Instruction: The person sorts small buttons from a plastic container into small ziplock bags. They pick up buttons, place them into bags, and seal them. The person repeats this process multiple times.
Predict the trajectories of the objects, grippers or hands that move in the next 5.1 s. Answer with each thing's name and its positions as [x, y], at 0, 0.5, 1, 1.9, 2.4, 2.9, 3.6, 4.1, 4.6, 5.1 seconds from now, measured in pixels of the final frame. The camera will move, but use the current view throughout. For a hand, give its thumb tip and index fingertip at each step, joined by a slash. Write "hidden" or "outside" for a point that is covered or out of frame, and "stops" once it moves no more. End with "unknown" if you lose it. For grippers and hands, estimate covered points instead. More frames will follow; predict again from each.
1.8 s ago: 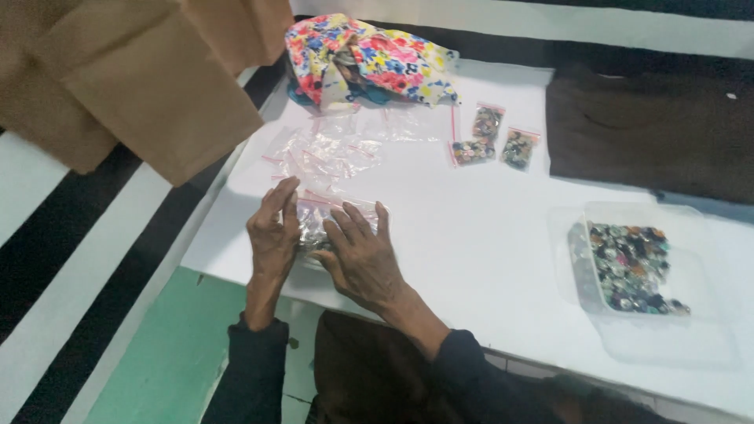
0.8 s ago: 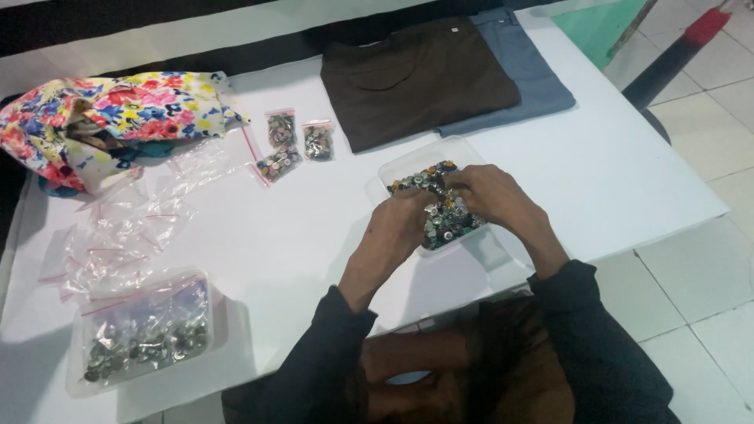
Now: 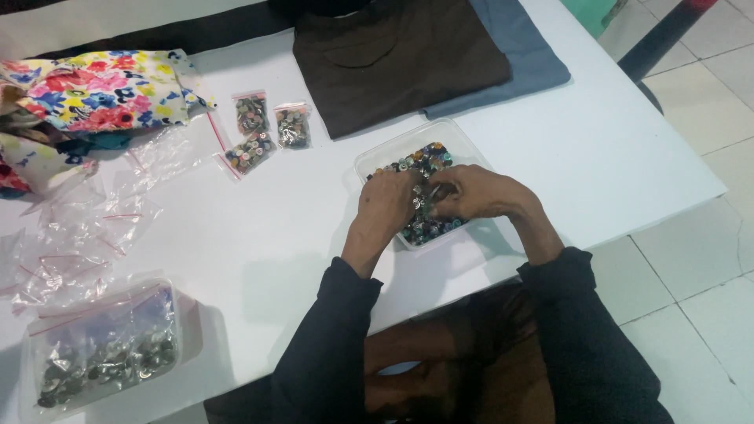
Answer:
left hand: [404, 190]/[409, 189] [382, 211]/[390, 203] [382, 217]/[390, 203] [389, 199]/[387, 198] [389, 190]/[389, 193] [384, 188]/[386, 192] [383, 189]/[392, 178] [381, 193]/[389, 182] [383, 194]/[389, 188] [377, 197]/[388, 178]
right hand: [430, 211]/[422, 195] [418, 194]/[410, 184] [406, 199]/[400, 189] [412, 192]/[400, 187] [414, 196]/[398, 186] [409, 189]/[402, 189] [400, 204]/[391, 187] [405, 193]/[401, 189] [401, 189]/[394, 191] [401, 210]/[399, 198]

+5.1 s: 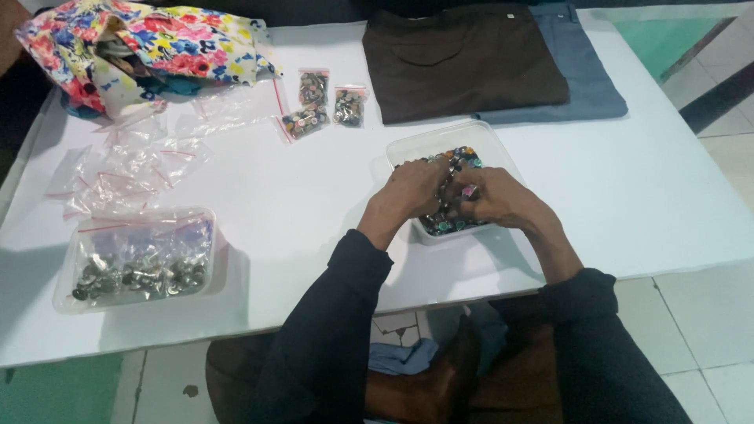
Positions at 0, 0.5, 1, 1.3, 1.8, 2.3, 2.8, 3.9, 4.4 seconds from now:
left hand: [428, 192]/[441, 177] [434, 208]/[440, 201] [424, 202]/[435, 201] [426, 204]/[435, 202] [436, 190]/[442, 185] [434, 215]/[436, 214] [443, 193]/[452, 183] [457, 185]/[462, 179] [444, 189]/[444, 183]
right hand: [451, 206]/[449, 196] [455, 210]/[453, 203] [452, 211]/[442, 205] [455, 200]/[447, 191] [461, 197]/[449, 186] [464, 195]/[454, 189] [462, 197]/[451, 187] [466, 195]/[457, 179] [451, 193]/[443, 177]

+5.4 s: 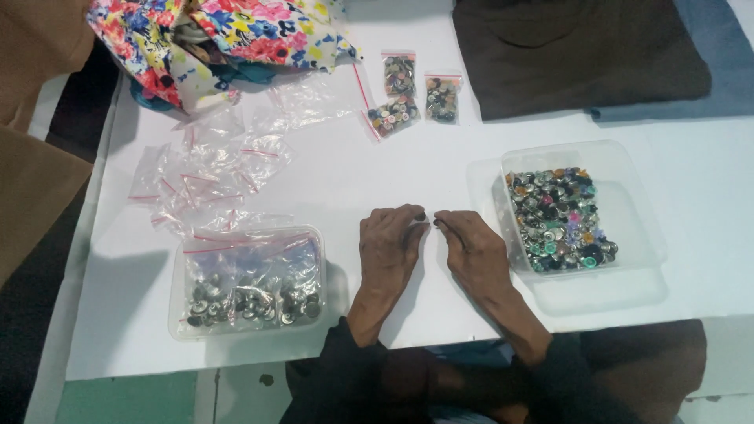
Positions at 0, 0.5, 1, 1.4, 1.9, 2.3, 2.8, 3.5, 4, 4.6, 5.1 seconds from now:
dark round button: [421, 217] [423, 217] [428, 212] [426, 214] [433, 208] stops
dark round button: [437, 221] [432, 217] [432, 213] [436, 213] [440, 210] stops
left hand: [423, 226]/[424, 216] [421, 221]/[433, 208] [422, 221]/[432, 209] [427, 224]/[429, 199] [526, 208]/[545, 193] [515, 196]/[538, 187] [530, 189]/[547, 175] [545, 193]/[547, 184] [551, 193]/[564, 174] [540, 183]/[556, 170] [555, 184]/[555, 164]
right hand: [445, 223]/[438, 216] [438, 224]/[434, 215] [436, 218]/[434, 211] [440, 220]/[438, 197] [586, 208]/[570, 200] [576, 176]/[558, 167] [589, 169]/[576, 159] [575, 188]/[563, 175] [577, 205]/[570, 201] [569, 184]/[557, 182] [573, 172]/[554, 166]

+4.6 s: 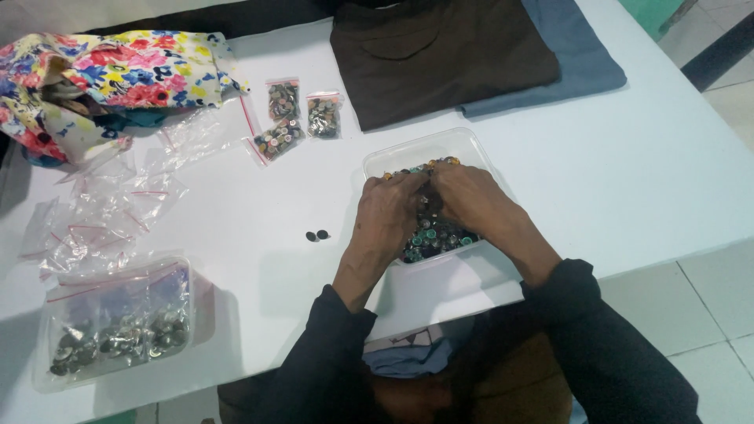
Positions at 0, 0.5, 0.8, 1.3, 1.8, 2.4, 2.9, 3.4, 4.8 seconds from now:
left hand: [412, 195]/[426, 181] [424, 194]/[422, 177] [414, 189]/[420, 178] [411, 185]/[413, 171] [412, 191]/[418, 166] [414, 181]/[422, 168] [413, 179]/[420, 170] [413, 185]/[421, 173] [421, 186]/[426, 176]
right hand: [442, 192]/[435, 191] [427, 182]/[414, 179] [436, 175]/[424, 170] [441, 186]/[433, 187] [439, 174]/[429, 166] [459, 181]/[439, 178] [456, 182]/[446, 177] [480, 159]/[465, 159] [471, 178]/[469, 181]

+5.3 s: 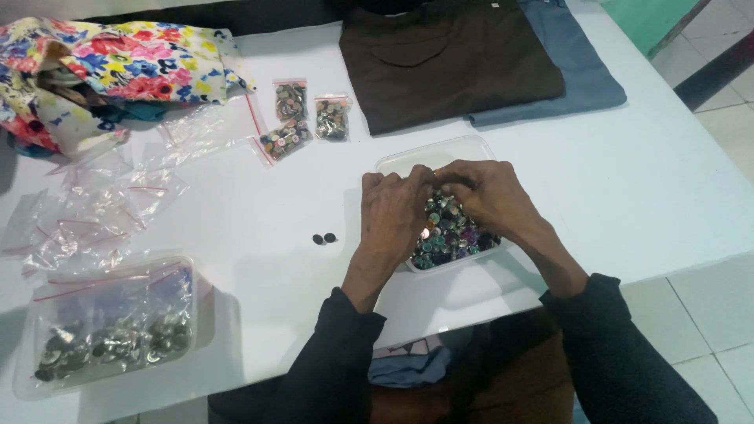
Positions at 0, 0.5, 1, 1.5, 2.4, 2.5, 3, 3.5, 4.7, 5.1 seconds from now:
dark round button: hidden hidden [297, 271] [281, 263] [322, 255] stops
dark round button: hidden hidden [304, 269] [305, 259] [335, 252] stops
left hand: [424, 192]/[427, 186] [401, 211]/[407, 204] [288, 275]/[291, 273] [285, 270]/[278, 260] [350, 257]/[351, 239] [410, 237]/[419, 215] [414, 203]/[434, 177] [426, 204]/[442, 189] [446, 204]/[446, 182] [443, 194]/[444, 185]
right hand: [445, 185]/[434, 175] [421, 206]/[414, 194] [310, 268]/[306, 265] [305, 262]/[310, 251] [435, 219]/[425, 210] [439, 200]/[425, 193] [480, 168]/[454, 170] [473, 181]/[464, 179] [458, 182]/[453, 187] [463, 190]/[448, 186]

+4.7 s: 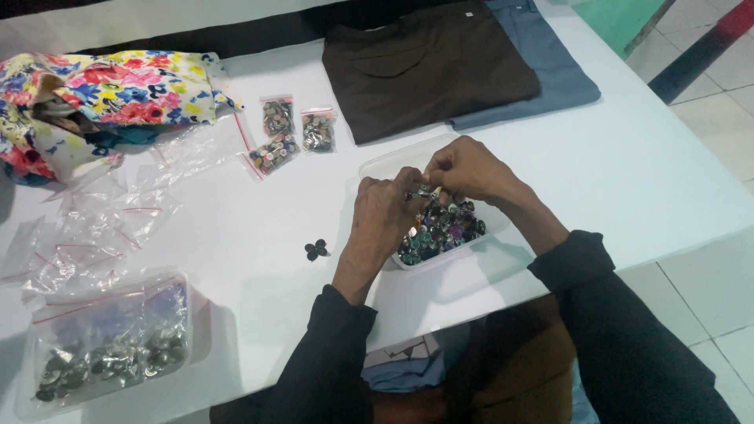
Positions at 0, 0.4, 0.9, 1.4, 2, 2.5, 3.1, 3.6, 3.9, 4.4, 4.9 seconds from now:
left hand: [421, 203]/[419, 182] [417, 193]/[417, 185] [411, 200]/[417, 184] [406, 203]/[418, 175] [405, 207]/[421, 192] [404, 207]/[425, 194] [406, 211]/[424, 194] [412, 219]/[425, 195] [409, 214]/[425, 195] [420, 210]/[428, 185] [427, 200]/[433, 189]
right hand: [429, 181]/[426, 186] [434, 188]/[421, 185] [461, 174]/[452, 171] [466, 182]/[452, 182] [471, 198]/[455, 209] [473, 176]/[456, 167] [459, 209]/[444, 211] [464, 194]/[443, 185] [464, 187]/[453, 185] [445, 187]/[442, 184] [442, 189]/[435, 181]

